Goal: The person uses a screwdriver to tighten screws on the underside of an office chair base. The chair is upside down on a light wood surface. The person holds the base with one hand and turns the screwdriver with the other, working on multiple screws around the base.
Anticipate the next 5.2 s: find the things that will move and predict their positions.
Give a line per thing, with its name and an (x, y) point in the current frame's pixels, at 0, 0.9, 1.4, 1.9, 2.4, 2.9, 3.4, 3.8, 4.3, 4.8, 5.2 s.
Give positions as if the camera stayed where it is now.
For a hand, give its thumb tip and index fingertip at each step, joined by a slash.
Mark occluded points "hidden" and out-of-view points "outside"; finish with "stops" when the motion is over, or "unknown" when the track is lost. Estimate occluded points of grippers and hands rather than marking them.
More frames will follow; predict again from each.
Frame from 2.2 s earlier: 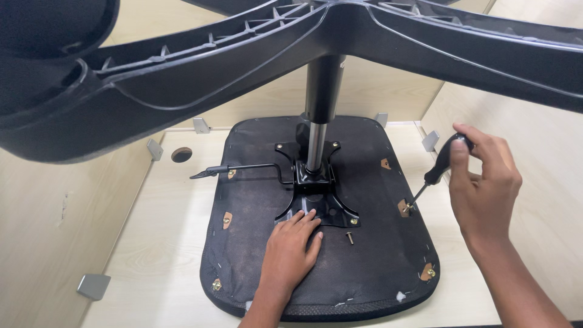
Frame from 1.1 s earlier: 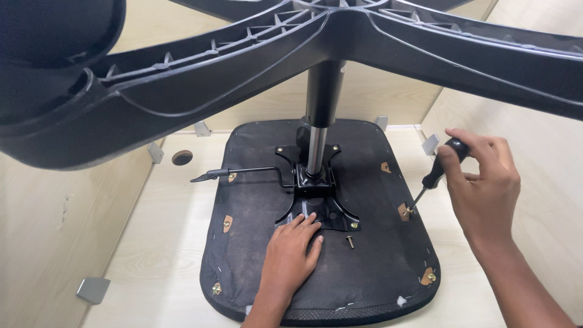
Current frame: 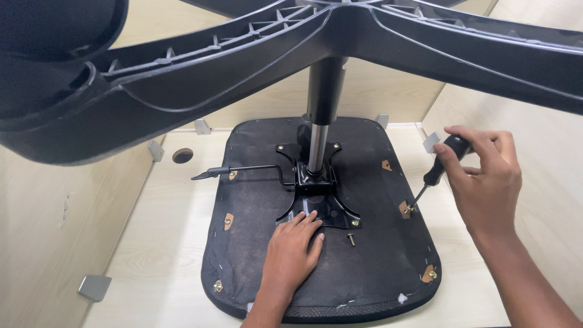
right hand: (438, 143)/(446, 128) (462, 142)/(457, 126) (439, 147)/(449, 131) (456, 144)/(453, 133) (455, 144)/(456, 126) (442, 147)/(452, 132) (458, 145)/(455, 128) (456, 145)/(453, 128) (453, 139)/(454, 124) (444, 142)/(449, 132) (442, 149)/(449, 138)

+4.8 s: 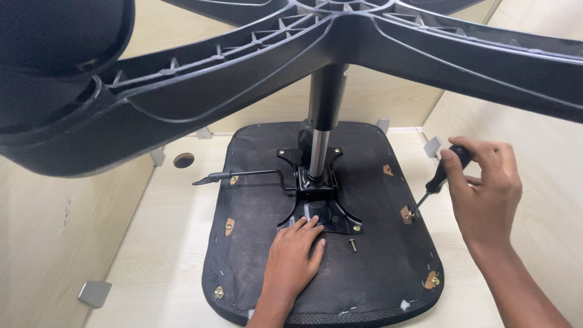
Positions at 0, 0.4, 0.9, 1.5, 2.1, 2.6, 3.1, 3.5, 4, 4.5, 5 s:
right hand: (445, 148)/(451, 139) (444, 155)/(450, 145) (452, 148)/(453, 134) (441, 152)/(449, 142) (462, 147)/(456, 131) (443, 150)/(450, 136) (449, 147)/(450, 134) (439, 151)/(447, 139) (459, 149)/(456, 132) (443, 150)/(452, 133) (436, 152)/(442, 140)

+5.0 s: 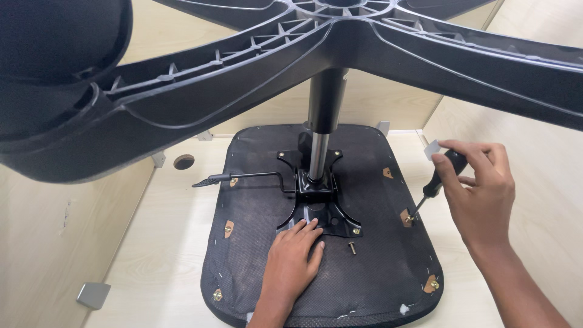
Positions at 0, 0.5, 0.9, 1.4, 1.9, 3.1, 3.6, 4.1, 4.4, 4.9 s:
right hand: (435, 155)/(441, 143) (448, 155)/(447, 137) (453, 151)/(448, 139) (444, 151)/(448, 138) (443, 152)/(447, 139) (450, 154)/(447, 141) (448, 148)/(448, 141) (439, 151)/(443, 142) (450, 149)/(449, 135) (439, 152)/(441, 141)

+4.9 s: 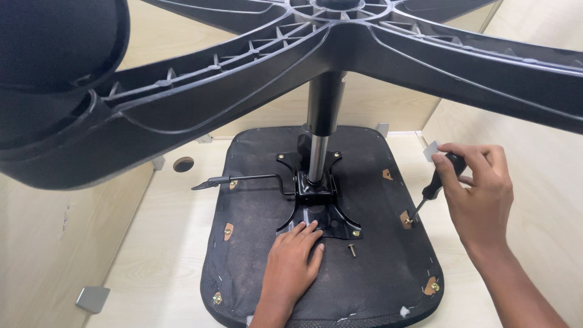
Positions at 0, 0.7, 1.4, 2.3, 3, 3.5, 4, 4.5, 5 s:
right hand: (437, 155)/(440, 143) (447, 155)/(444, 140) (453, 155)/(446, 145) stops

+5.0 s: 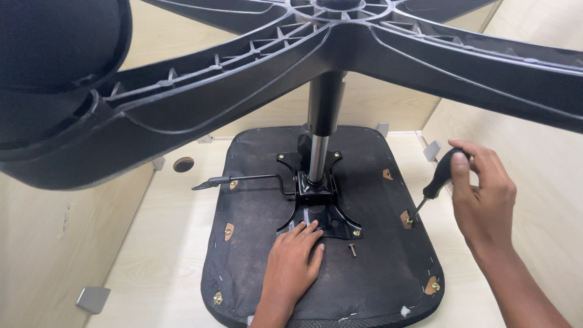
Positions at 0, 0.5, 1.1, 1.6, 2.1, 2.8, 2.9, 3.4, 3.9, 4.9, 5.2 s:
right hand: (455, 157)/(453, 146) (445, 157)/(452, 142) (442, 164)/(457, 146) (441, 164)/(456, 151) (458, 163)/(453, 140) (440, 165)/(454, 148) (448, 163)/(451, 145) (440, 162)/(462, 151) (462, 163)/(459, 142) (444, 162)/(465, 151) (462, 164)/(456, 145)

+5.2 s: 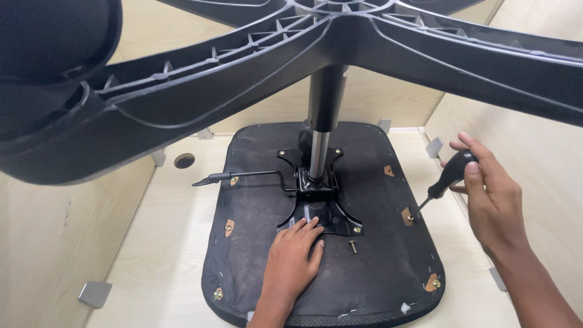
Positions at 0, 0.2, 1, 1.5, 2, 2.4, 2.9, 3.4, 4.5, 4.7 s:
right hand: (464, 160)/(458, 141) (448, 159)/(461, 144) (459, 160)/(453, 142) (454, 157)/(459, 145) (461, 159)/(454, 138) (447, 150)/(460, 140) (444, 155)/(455, 142) (451, 157)/(459, 140) (451, 152)/(470, 148) (442, 154)/(477, 150)

